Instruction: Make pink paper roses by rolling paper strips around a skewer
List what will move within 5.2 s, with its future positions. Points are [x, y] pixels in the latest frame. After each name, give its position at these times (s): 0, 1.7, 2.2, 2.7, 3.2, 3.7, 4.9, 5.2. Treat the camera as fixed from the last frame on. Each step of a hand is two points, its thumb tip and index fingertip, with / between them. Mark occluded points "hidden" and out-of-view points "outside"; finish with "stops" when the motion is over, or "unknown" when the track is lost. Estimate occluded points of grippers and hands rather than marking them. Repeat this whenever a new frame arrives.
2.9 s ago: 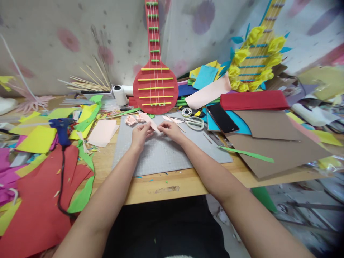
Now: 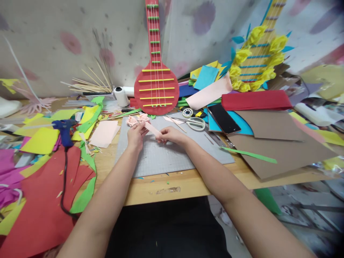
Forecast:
pink paper sheet: [104, 133] [104, 133] [110, 130] [109, 129] [108, 128] [155, 129] [153, 133] [152, 126]
right hand: [155, 139]/[156, 140] [177, 120]/[176, 120] [178, 124]/[176, 124] [178, 125]/[176, 124] [179, 124]/[177, 124] [161, 136]/[157, 124] [162, 127]/[165, 128] [160, 129]/[163, 128]

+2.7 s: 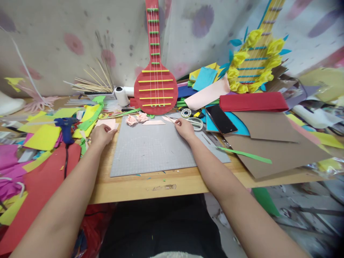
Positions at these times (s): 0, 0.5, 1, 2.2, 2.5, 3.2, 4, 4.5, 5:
pink paper sheet: [109, 127] [108, 127] [153, 128] [151, 131] [151, 125] [145, 134] [147, 133] [136, 126] [125, 124]
white-handled scissors: [192, 123] [192, 123] [192, 123] [192, 123] [192, 123] [192, 123] [192, 123] [184, 120] [149, 128]
left hand: [116, 129]/[110, 131] [112, 127]/[110, 129] [154, 132]/[152, 134] [149, 131]/[142, 123] [149, 126]/[147, 124] [138, 124]/[143, 124] [150, 131]/[147, 126] [135, 123]/[132, 119] [123, 121]/[120, 118]
right hand: [177, 125]/[175, 124] [177, 124]/[176, 124] [160, 135]/[155, 124] [160, 126]/[163, 128] [158, 128]/[162, 128] [159, 132]/[155, 133] [169, 124]/[167, 118] [191, 123]/[191, 118] [158, 125]/[156, 132]

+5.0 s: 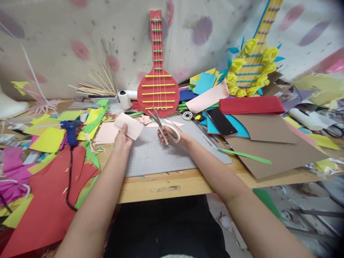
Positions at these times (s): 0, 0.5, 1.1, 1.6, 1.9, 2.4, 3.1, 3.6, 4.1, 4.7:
pink paper sheet: [129, 126] [126, 126] [128, 126] [133, 127] [134, 126] [135, 127] [138, 128] [141, 127] [143, 128] [144, 129]
white-handled scissors: [164, 129] [162, 139] [160, 135] [163, 135] [163, 135] [165, 134] stops
left hand: [126, 124]/[123, 120] [123, 123]/[122, 121] [132, 124]/[130, 120] [141, 127]/[137, 121] [143, 127]/[138, 122] [144, 128]/[139, 122] [147, 129]/[142, 123] [142, 126]/[140, 123] [143, 128]/[141, 125] [144, 129]/[142, 126]
right hand: [161, 127]/[159, 134] [161, 132]/[160, 151] [161, 127]/[156, 146] [163, 127]/[159, 145] [164, 128]/[158, 146] [164, 126]/[160, 144] [163, 127]/[161, 144] [163, 125]/[159, 143] [164, 125]/[161, 141] [163, 127]/[162, 141]

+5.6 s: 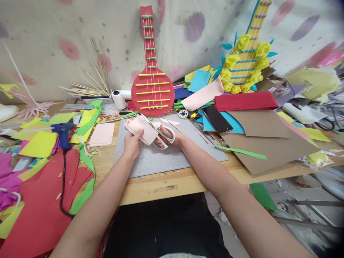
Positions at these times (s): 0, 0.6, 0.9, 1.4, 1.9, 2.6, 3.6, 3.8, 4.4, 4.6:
pink paper sheet: [142, 130] [144, 131] [144, 131] [150, 135] [154, 140] [161, 144] [161, 139] [160, 136] stops
pink paper sheet: hidden hidden hidden hidden [147, 128] [157, 134] [124, 120] [118, 117] stops
white-handled scissors: [158, 131] [159, 130] [159, 129] [164, 125] [162, 127] [167, 128] [165, 129] [164, 128] [182, 123] [182, 123]
left hand: [144, 129]/[141, 127] [145, 130]/[142, 129] [145, 130]/[142, 129] [149, 130]/[147, 130] [143, 127]/[142, 127] [152, 134]/[147, 128] unknown
right hand: [159, 124]/[157, 141] [159, 125]/[159, 139] [159, 123]/[158, 136] [156, 134]/[161, 129] [160, 140]/[158, 132] [167, 140]/[164, 133] [168, 138]/[168, 133] [165, 135]/[165, 128] [186, 127]/[187, 124] [184, 125]/[185, 118]

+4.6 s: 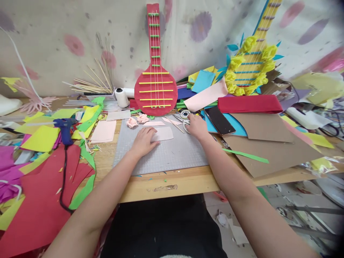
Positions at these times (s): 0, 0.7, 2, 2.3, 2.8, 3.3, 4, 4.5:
pink paper sheet: [162, 133] [159, 131] [158, 131] [159, 131] [159, 130] [160, 130] [155, 130] [156, 132]
left hand: [159, 142]/[157, 132] [152, 138]/[152, 129] [148, 132]/[143, 123] [149, 132]/[151, 131] [157, 133]/[152, 131] [155, 134]/[152, 132] [148, 134]/[149, 127] [150, 134]/[153, 128]
right hand: [186, 125]/[187, 118] [171, 133]/[168, 128] [169, 129]/[170, 125] [168, 128]/[167, 127] [159, 133]/[167, 127] [171, 130]/[167, 127] [163, 131]/[159, 128] [163, 132]/[158, 127]

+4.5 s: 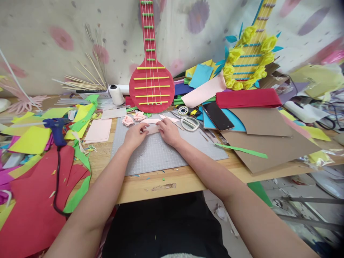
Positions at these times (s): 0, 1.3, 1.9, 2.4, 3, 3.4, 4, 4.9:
left hand: [147, 132]/[149, 126] [148, 133]/[147, 126] [149, 136]/[150, 136] [150, 133]/[149, 135] [154, 135]/[153, 134] [153, 136]/[153, 134] [148, 130]/[151, 124] [148, 137]/[152, 135]
right hand: [161, 130]/[156, 125] [157, 137]/[156, 137] [157, 135]/[158, 136] [157, 135]/[158, 136] [156, 135]/[158, 132] [161, 135]/[159, 132] [164, 133]/[163, 128] [158, 135]/[156, 135]

